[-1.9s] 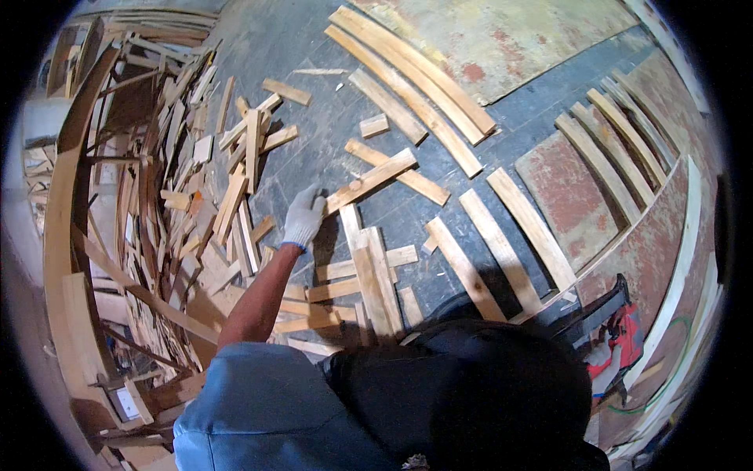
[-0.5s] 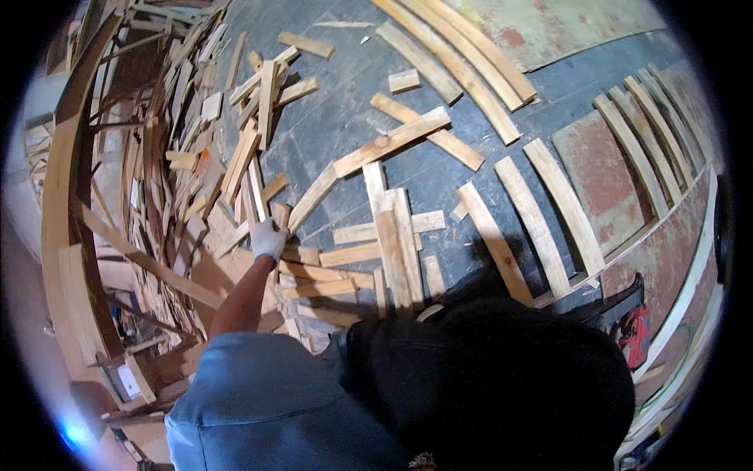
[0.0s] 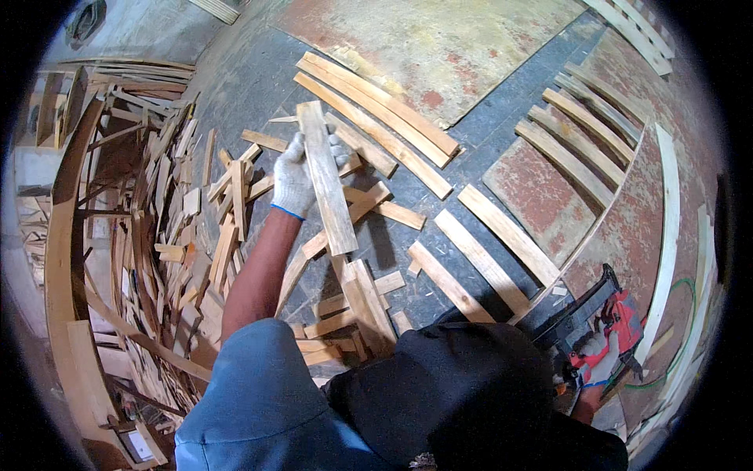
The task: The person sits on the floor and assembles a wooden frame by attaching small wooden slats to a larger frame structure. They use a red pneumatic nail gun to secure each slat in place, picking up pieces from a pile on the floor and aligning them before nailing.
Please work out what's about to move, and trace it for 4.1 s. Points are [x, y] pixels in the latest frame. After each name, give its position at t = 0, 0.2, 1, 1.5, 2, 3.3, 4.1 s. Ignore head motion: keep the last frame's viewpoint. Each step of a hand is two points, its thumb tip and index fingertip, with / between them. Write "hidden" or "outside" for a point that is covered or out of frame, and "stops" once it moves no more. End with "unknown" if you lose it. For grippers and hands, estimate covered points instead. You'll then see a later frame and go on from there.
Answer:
red pneumatic nail gun: [609, 330] [612, 327] [623, 320] [617, 323] [603, 329] [589, 337] [592, 327]
weathered wooden slat: [326, 177] [343, 186] [324, 183] stops
light wooden slat: [333, 321] [333, 321] [345, 314] [297, 302] [334, 255] [525, 212] [529, 210]
left hand: [294, 134]/[325, 129] [335, 145]/[344, 155] [326, 335]/[317, 320] [268, 317]/[258, 307] [315, 232]/[317, 240] [546, 203]/[527, 203] [553, 202]/[530, 206]
right hand: [615, 329]/[604, 330] [615, 329]/[602, 325] [622, 333]/[607, 328] [620, 337]/[606, 330] [610, 335]/[596, 328] [588, 351]/[579, 351] [593, 340]/[580, 348]

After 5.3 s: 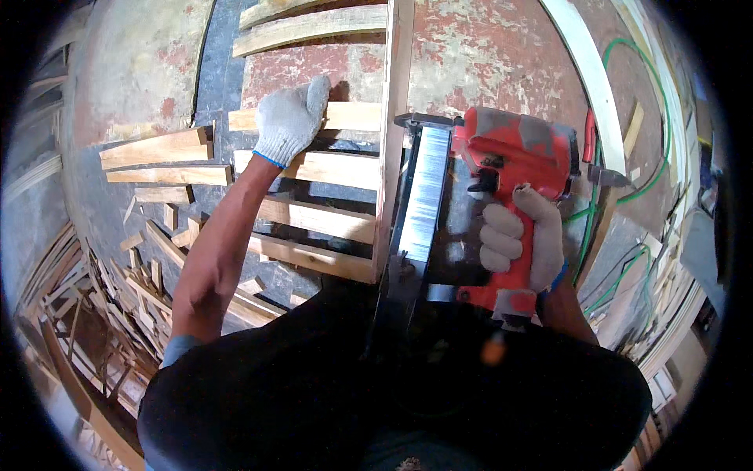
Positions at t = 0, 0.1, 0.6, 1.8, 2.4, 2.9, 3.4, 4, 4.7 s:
red pneumatic nail gun: [504, 177] [503, 177] [501, 174] [504, 174] [526, 164] [535, 149] [534, 160] [512, 194] [515, 198]
pale whitish wooden slat: [172, 356] [172, 356] [172, 356] [172, 356] [172, 356] [205, 323] [176, 322] [281, 100] [294, 68]
left hand: [328, 84]/[314, 106] [325, 81]/[316, 105] [326, 84]/[313, 101] [327, 82]/[314, 104] [212, 265]/[208, 256] [233, 324]/[234, 329] [200, 316]/[203, 308] [287, 102]/[290, 69] [347, 92]/[353, 56]
right hand: [523, 185]/[494, 182] [524, 184]/[494, 181] [522, 181]/[496, 182] [524, 172]/[528, 212] [544, 176]/[526, 196] [559, 173]/[536, 186] [550, 178]/[522, 184] [523, 195]/[513, 213] [524, 204]/[521, 235]

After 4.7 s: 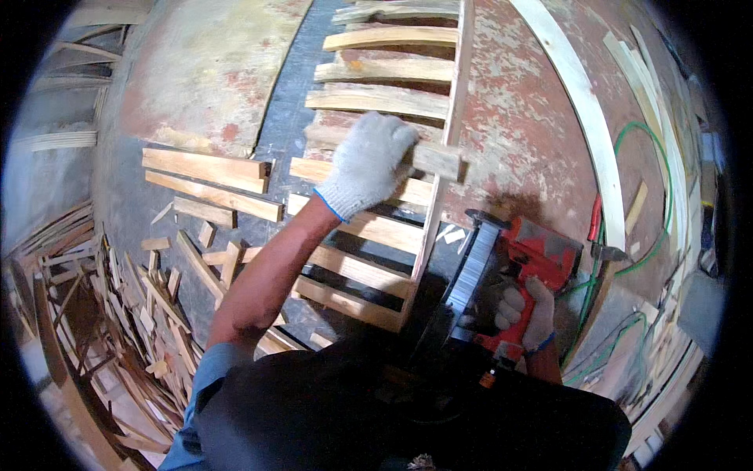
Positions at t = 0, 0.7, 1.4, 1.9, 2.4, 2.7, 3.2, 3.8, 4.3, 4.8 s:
red pneumatic nail gun: [526, 268] [524, 267] [526, 261] [526, 228] [527, 212] [525, 209] [535, 231] [535, 233] [531, 239] [526, 239]
pale whitish wooden slat: [386, 147] [375, 135] [367, 138] [370, 139] [371, 139] [365, 140] [240, 287] [249, 320] stops
orange-toned wooden slat: [235, 257] [235, 257] [235, 257] [235, 257] [235, 257] [235, 257] [235, 257] [237, 257] [171, 215] [236, 173]
left hand: [403, 164]/[413, 134] [396, 148]/[398, 112] [376, 151]/[392, 122] [378, 155]/[392, 125] [380, 157]/[394, 126] [382, 157]/[394, 128] [254, 288]/[256, 274] [256, 254]/[254, 244] [147, 227]/[149, 214] [170, 158]/[194, 135]
right hand: [533, 275]/[528, 300] [529, 275]/[519, 278] [534, 273]/[527, 286] [539, 238]/[518, 232] [540, 221]/[520, 217] [540, 219]/[534, 238] [547, 232]/[549, 263] [547, 232]/[539, 251] [546, 238]/[528, 245] [539, 241]/[534, 260]

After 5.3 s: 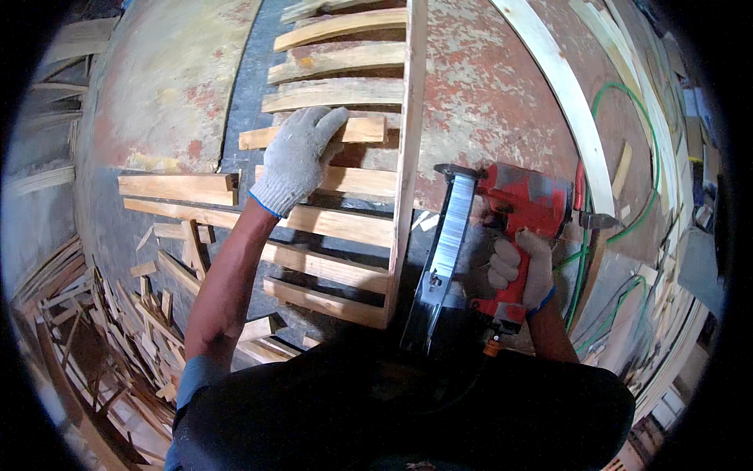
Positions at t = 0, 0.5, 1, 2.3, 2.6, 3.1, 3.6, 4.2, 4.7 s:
red pneumatic nail gun: [512, 220] [521, 187] [517, 177] [517, 173] [512, 175] [513, 211] [503, 236] stops
claw hammer with wooden handle: [593, 256] [593, 256] [593, 256] [593, 256] [593, 256] [593, 256] [593, 256] [595, 258] [657, 196]
slatted wooden frame: [382, 183] [382, 183] [382, 183] [382, 183] [382, 183] [382, 182] [371, 156] [309, 113] [325, 101]
orange-toned wooden slat: [313, 133] [329, 138] [330, 137] [329, 137] [329, 138] [329, 137] [316, 130] [272, 58] [292, 79]
left hand: [337, 140]/[345, 111] [349, 148]/[361, 120] [351, 149]/[362, 122] [348, 148]/[361, 117] [348, 148]/[362, 117] [353, 148]/[363, 114] [357, 144]/[357, 111] [302, 62]/[286, 37] [329, 81]/[307, 51]
right hand: [525, 229]/[522, 247] [519, 210]/[494, 212] [517, 199]/[502, 209] [523, 189]/[499, 201] [521, 192]/[492, 197] [516, 225]/[502, 231] [579, 258]/[587, 247] [578, 275]/[582, 271] [641, 229]/[659, 222]

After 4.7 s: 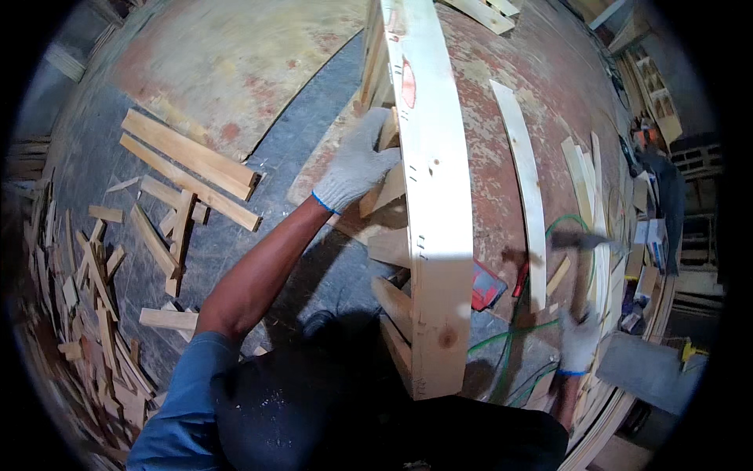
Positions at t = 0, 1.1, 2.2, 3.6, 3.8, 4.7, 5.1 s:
claw hammer with wooden handle: [580, 283] [586, 115] [478, 226] [513, 302] [521, 293] [455, 207] [433, 208]
slatted wooden frame: [406, 165] [415, 174] [382, 198] [384, 203] [375, 204] stops
orange-toned wooden slat: [382, 135] [396, 139] [348, 167] [360, 168] [350, 167] [335, 166] [335, 168]
left hand: [404, 150]/[396, 121] [414, 158]/[405, 128] [380, 185]/[377, 163] [375, 193]/[402, 177] [372, 155]/[355, 158] [373, 152]/[345, 167] [374, 159]/[348, 167]
right hand: [565, 307]/[580, 304] [549, 211]/[562, 195] [473, 272]/[484, 260] [490, 337]/[494, 339] [497, 333]/[500, 335] [471, 252]/[479, 241] [460, 249]/[469, 242]

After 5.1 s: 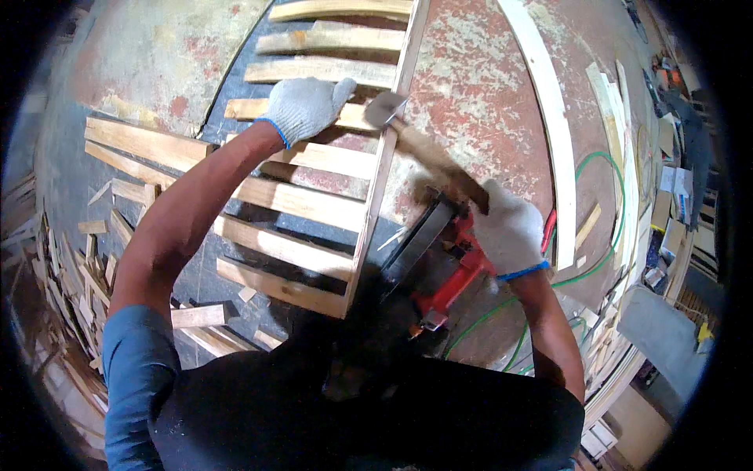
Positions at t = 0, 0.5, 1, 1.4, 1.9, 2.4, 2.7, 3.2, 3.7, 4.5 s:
red pneumatic nail gun: [461, 253] [461, 253] [461, 247] [495, 259] [503, 269] stops
claw hammer with wooden handle: [433, 153] [550, 259] [544, 276] stops
slatted wooden frame: [359, 141] [358, 134] [348, 121] [329, 113] [407, 47] [358, 103] [367, 99] [369, 139] [360, 133] [478, 151]
orange-toned wooden slat: [304, 112] [305, 109] [296, 107] [263, 74] outside hidden hidden hidden hidden hidden
long white wooden plank: [553, 112] [553, 112] [553, 112] [553, 112] [553, 112] [553, 112] [553, 112] [553, 122] [561, 124] [568, 134]
left hand: [350, 91]/[322, 106] [342, 87]/[328, 98] [393, 100]/[365, 101] [378, 79]/[336, 80] [363, 91]/[359, 80] [338, 138]/[346, 117] [338, 142]/[344, 119] [325, 174]/[324, 153] [312, 169]/[309, 145] [387, 130]/[402, 97]
right hand: [474, 202]/[485, 192] [528, 280]/[523, 287] [440, 269]/[435, 268] [474, 274]/[470, 271] [495, 291]/[486, 289] [565, 246]/[563, 243] [572, 202]/[581, 207] [561, 193]/[562, 197] [587, 199]/[588, 202] [580, 245]/[571, 245]

